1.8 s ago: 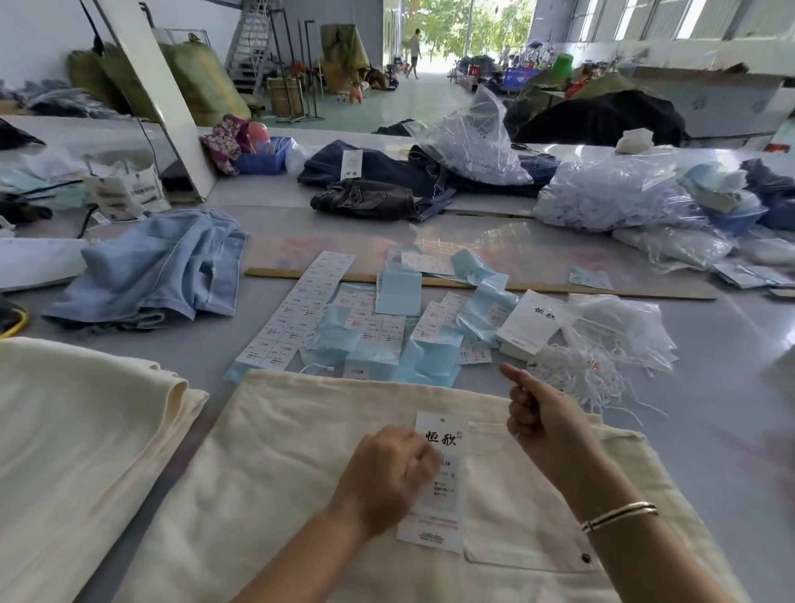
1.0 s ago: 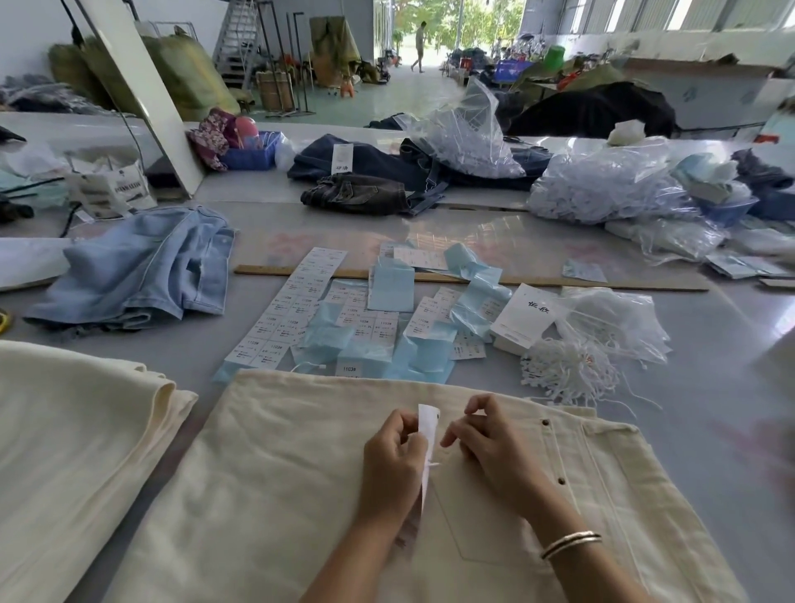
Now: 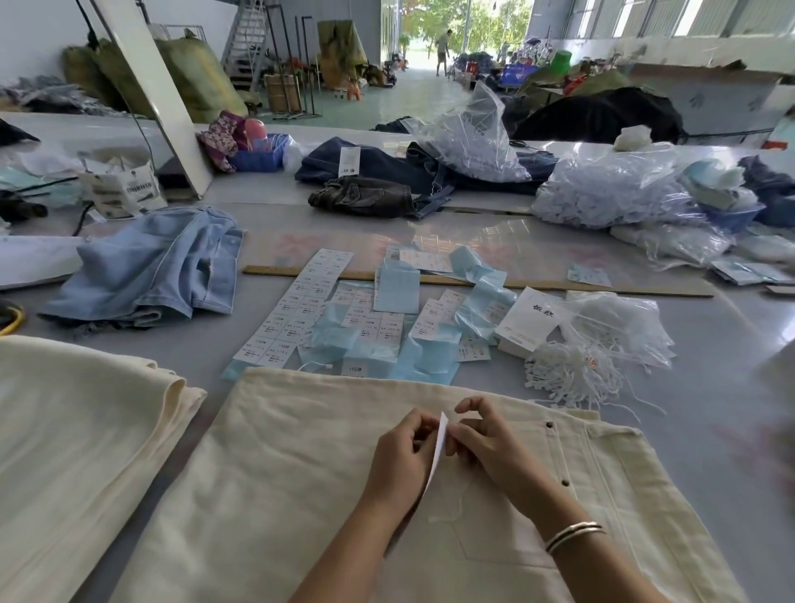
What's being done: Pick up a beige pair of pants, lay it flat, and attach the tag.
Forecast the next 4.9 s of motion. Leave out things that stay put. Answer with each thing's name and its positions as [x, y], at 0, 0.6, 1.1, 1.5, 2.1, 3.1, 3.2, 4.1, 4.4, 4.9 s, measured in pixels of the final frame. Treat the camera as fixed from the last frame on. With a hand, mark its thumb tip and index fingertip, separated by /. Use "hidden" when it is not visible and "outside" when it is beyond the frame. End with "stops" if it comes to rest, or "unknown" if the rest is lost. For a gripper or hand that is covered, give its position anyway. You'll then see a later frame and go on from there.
white paper hang tag: [429, 472] [442, 489] [543, 490] [567, 500] [540, 506] [511, 504] [510, 500] [509, 502] [504, 507] [506, 501]
white tag string: [450, 435] [484, 409] [568, 416] [555, 424] [537, 435] [504, 423] [509, 423] [539, 422] stops
left hand: [444, 430]/[449, 435] [482, 392]/[482, 398] [542, 412]/[534, 390] [495, 420]/[499, 404] [534, 422]/[518, 415] [492, 394]/[498, 400] [487, 391]/[497, 398] [537, 415]/[546, 430] [529, 417]/[540, 426] [529, 417]/[543, 423]
right hand: [449, 426]/[451, 415] [479, 406]/[472, 408] [587, 421]/[577, 420] [581, 443]/[576, 448] [544, 445]/[540, 443] [549, 438]/[548, 422] [579, 460]/[578, 438] [541, 416]/[530, 417] [537, 426]/[540, 412] [544, 422]/[534, 408]

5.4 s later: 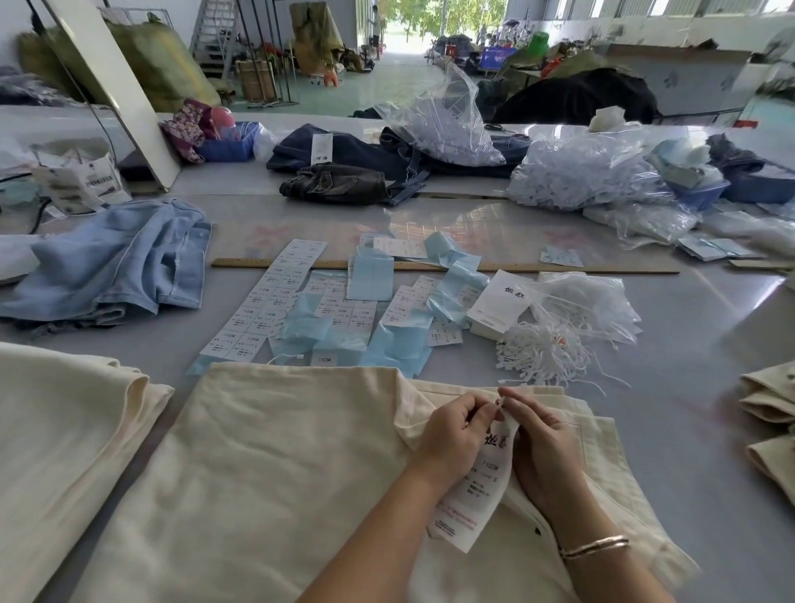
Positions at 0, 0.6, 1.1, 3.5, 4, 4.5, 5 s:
beige pants: [57, 443] [57, 443] [57, 443] hidden [410, 493] [403, 498] [375, 498]

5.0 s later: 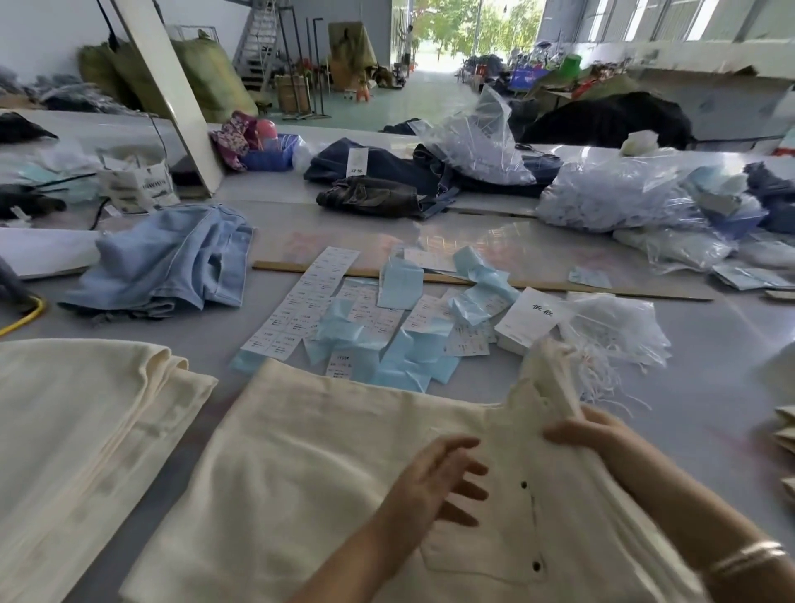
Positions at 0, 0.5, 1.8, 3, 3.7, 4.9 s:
beige pants: [404, 497] [355, 494] [353, 500] [410, 504] [408, 477] [408, 477]
small white size sticker: hidden hidden hidden hidden [424, 328] [488, 324]
left hand: [476, 449]/[480, 443] [425, 457]/[466, 459] [412, 478]/[426, 482] [412, 450]/[420, 431] [402, 376]/[407, 362] [401, 381]/[407, 367]
right hand: [545, 447]/[518, 425] [458, 431]/[448, 419] [484, 464]/[473, 438] [625, 438]/[628, 412] [417, 332]/[412, 329] [497, 322]/[490, 328]

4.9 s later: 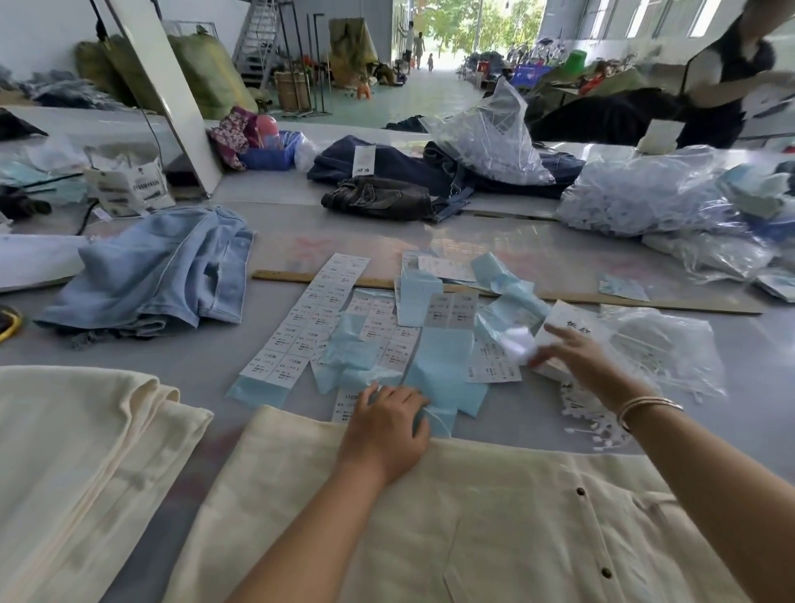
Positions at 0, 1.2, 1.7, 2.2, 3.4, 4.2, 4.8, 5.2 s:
white paper hang tag: [569, 333] [443, 480] [438, 481] [438, 479] [463, 487] [463, 487] [469, 486] [440, 467]
white tag string: hidden hidden hidden hidden [554, 410] [513, 461] [569, 460] [532, 431]
small white size sticker: [518, 344] [497, 414] [438, 464] [436, 469] [453, 478] hidden hidden hidden
left hand: [425, 415]/[429, 396] [431, 448]/[452, 451] [421, 434]/[457, 449] [443, 442]/[450, 452] [553, 401]/[549, 426] [507, 465]/[492, 492] [500, 459]/[463, 421] [429, 435]/[456, 421]
right hand: [532, 345]/[524, 350] [534, 426]/[520, 437] [469, 488]/[459, 476] [450, 544]/[444, 530] [558, 416]/[555, 418] [515, 429]/[489, 431] [565, 437]/[540, 420] [519, 432]/[499, 437]

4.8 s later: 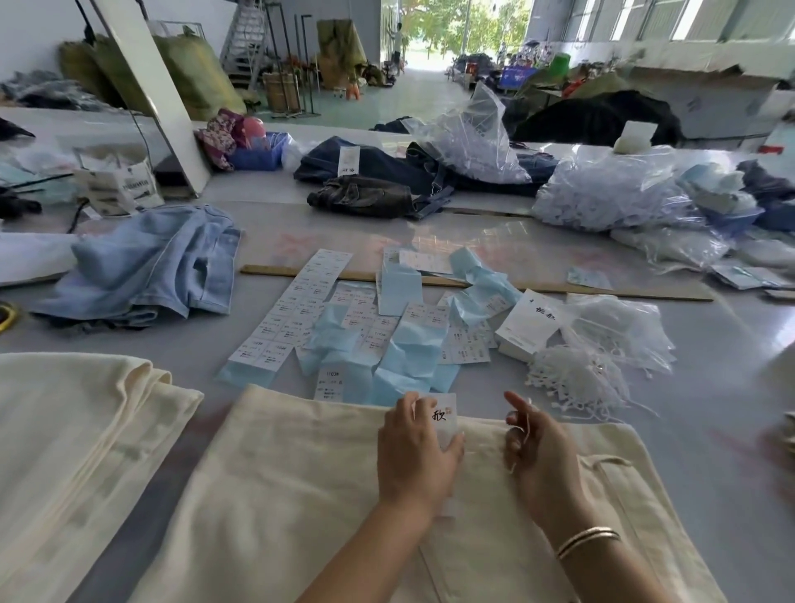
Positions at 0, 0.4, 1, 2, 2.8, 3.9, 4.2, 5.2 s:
white paper hang tag: [436, 450] [409, 431] [410, 468] [420, 460] [426, 459] [408, 469] [421, 492] [606, 506]
white tag string: [525, 425] [492, 400] [442, 420] [443, 422] [448, 423] [450, 419] [443, 426] [618, 460]
left hand: [464, 426]/[433, 394] [400, 405]/[423, 392] [413, 418]/[435, 402] [438, 426]/[445, 418] [440, 426]/[458, 415] [446, 417]/[448, 425] [425, 405]/[432, 416] [619, 460]/[597, 449]
right hand: [522, 406]/[501, 392] [481, 401]/[464, 407] [455, 418]/[454, 416] [444, 429]/[453, 422] [450, 426]/[461, 420] [449, 419]/[455, 412] [481, 445]/[473, 426] [625, 438]/[620, 441]

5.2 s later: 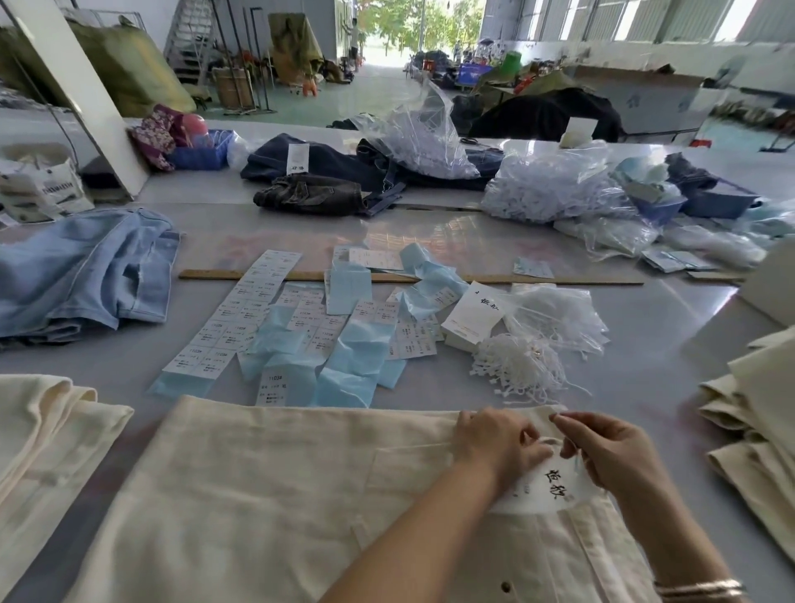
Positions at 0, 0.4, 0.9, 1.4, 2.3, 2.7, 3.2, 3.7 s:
white paper hang tag: [540, 485] [517, 494] [504, 507] [481, 509] [473, 511] [470, 521] [470, 526] [467, 532]
white tag string: [550, 440] [519, 424] [505, 436] [490, 435] [505, 422] [496, 431] [492, 430] [477, 439]
small white size sticker: hidden hidden [500, 510] [482, 506] [479, 507] [473, 518] [470, 530] [469, 532]
left hand: [552, 440]/[535, 431] [512, 412]/[509, 421] [500, 428]/[503, 412] [488, 428]/[492, 426] [484, 426]/[490, 419] [474, 426]/[481, 416] [478, 430]/[489, 419] [470, 438]/[471, 436]
right hand: [555, 418]/[550, 422] [513, 434]/[511, 442] [507, 445]/[503, 440] [495, 460]/[481, 449] [510, 421]/[502, 411] [506, 426]/[492, 411] [501, 431]/[482, 415] [481, 437]/[473, 432]

